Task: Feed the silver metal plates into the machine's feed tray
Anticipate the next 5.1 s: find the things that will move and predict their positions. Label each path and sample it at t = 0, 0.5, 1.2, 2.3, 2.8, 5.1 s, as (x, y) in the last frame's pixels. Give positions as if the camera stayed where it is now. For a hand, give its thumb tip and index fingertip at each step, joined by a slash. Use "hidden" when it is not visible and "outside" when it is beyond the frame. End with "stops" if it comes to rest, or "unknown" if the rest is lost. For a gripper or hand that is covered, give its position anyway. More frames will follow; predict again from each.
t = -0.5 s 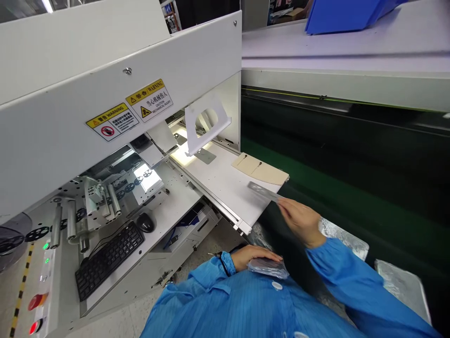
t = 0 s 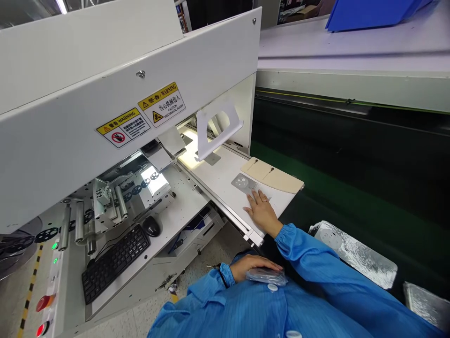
bunch of silver metal plates: (266, 276) (264, 274) (281, 279) (324, 283) (325, 282) (352, 302)
clear plastic bag: hidden hidden hidden (340, 301) (352, 321) outside
left hand: (271, 278)/(282, 272) (269, 277)/(280, 271) (286, 282)/(294, 275) (325, 287)/(336, 282) (329, 295)/(328, 270) (370, 319)/(353, 304)
right hand: (245, 207)/(247, 196) (243, 204)/(248, 192) (270, 211)/(264, 210) (342, 292)/(329, 289) (349, 297)/(332, 288) outside

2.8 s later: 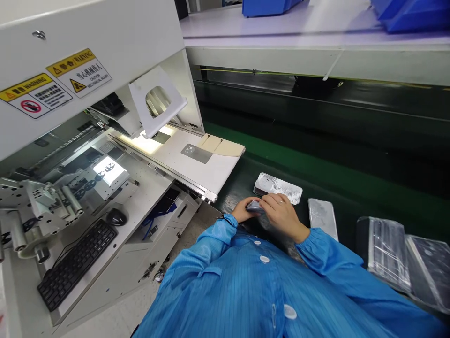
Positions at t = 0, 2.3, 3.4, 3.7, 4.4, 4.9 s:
bunch of silver metal plates: (256, 207) (274, 216) (309, 252) (308, 249) (250, 192) (205, 194)
clear plastic bag: (266, 220) outside hidden hidden hidden hidden
left hand: (261, 216)/(260, 201) (283, 222)/(276, 218) (309, 258)/(314, 252) (306, 252)/(318, 252) (249, 207)/(252, 192) (207, 191)/(206, 184)
right hand: (264, 206)/(257, 206) outside (355, 308)/(354, 316) (345, 263)/(342, 246) (271, 191)/(272, 186) (224, 188)/(228, 193)

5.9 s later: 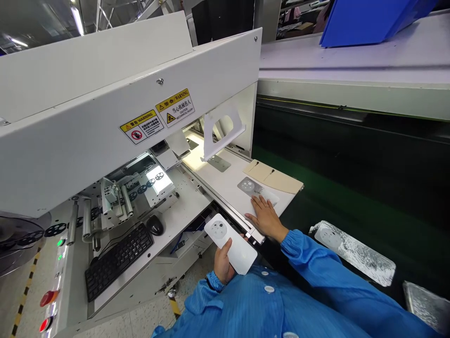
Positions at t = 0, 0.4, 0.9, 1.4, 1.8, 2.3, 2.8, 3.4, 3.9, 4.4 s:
bunch of silver metal plates: (231, 243) (230, 242) (244, 245) (293, 261) (324, 274) (325, 272) (317, 254) (345, 247) (357, 253) (356, 253)
left hand: (232, 237)/(234, 233) (230, 236)/(234, 230) (240, 240)/(256, 238) (293, 257)/(301, 255) (339, 278)/(332, 264) (340, 277)/(331, 264) (318, 260)/(321, 258) (339, 278)/(328, 247) (331, 250)/(351, 245) (322, 249)/(345, 240)
right hand: (245, 213)/(249, 200) (245, 208)/(249, 196) (256, 218)/(253, 212) (319, 268)/(306, 255) (342, 295)/(339, 281) (347, 285)/(349, 277) (315, 285)/(329, 266) (366, 274)/(355, 251) (380, 277)/(367, 256) (380, 280)/(369, 258)

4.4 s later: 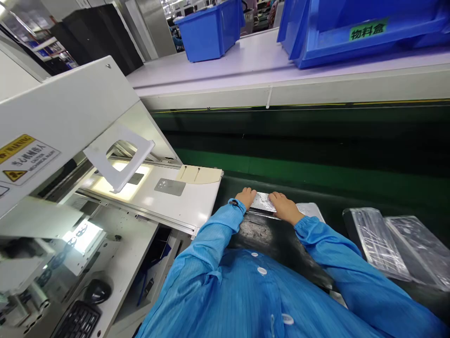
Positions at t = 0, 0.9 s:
left hand: (247, 211)/(256, 197) (216, 260)/(216, 256)

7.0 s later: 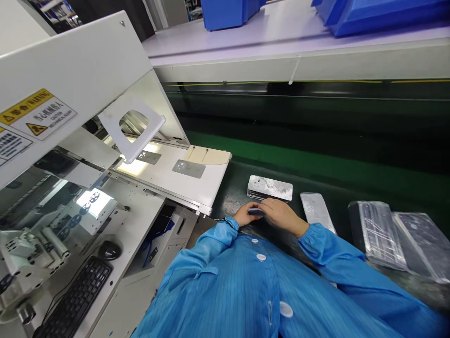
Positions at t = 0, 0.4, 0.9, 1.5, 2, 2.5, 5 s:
bunch of silver metal plates: (256, 211) (253, 212) (252, 207) (250, 207) (246, 207) (247, 206) (270, 237)
clear plastic bag: hidden (264, 222) (263, 217) (255, 207) (249, 202) (253, 198) hidden
left hand: (261, 219)/(262, 208) (259, 217)/(259, 206) (258, 215)/(258, 204) (258, 214)/(256, 204) (254, 214)/(252, 204) (253, 212)/(250, 202) (273, 233)/(270, 227)
right hand: (263, 209)/(258, 209) (262, 207)/(257, 206) (258, 203)/(255, 205) (253, 205)/(250, 208) (254, 202)/(247, 203) (258, 196)/(249, 195) unknown

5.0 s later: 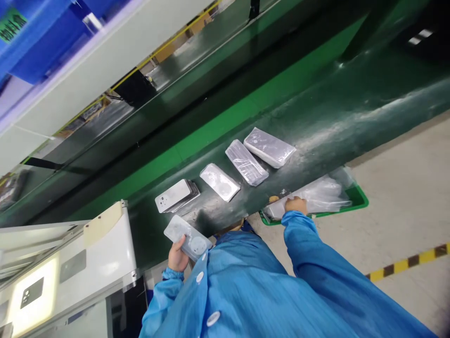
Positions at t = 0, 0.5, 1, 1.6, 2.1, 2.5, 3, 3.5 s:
bunch of silver metal plates: (188, 238) (182, 242) (186, 231) (134, 237) (93, 289) (90, 302) (91, 318) (88, 321)
left hand: (186, 234)/(184, 231) (181, 238)/(178, 236) (184, 228)/(185, 219) (109, 253)/(125, 238) (80, 297)/(88, 278) (76, 307)/(88, 289) (76, 319)/(89, 303) (75, 320)/(88, 305)

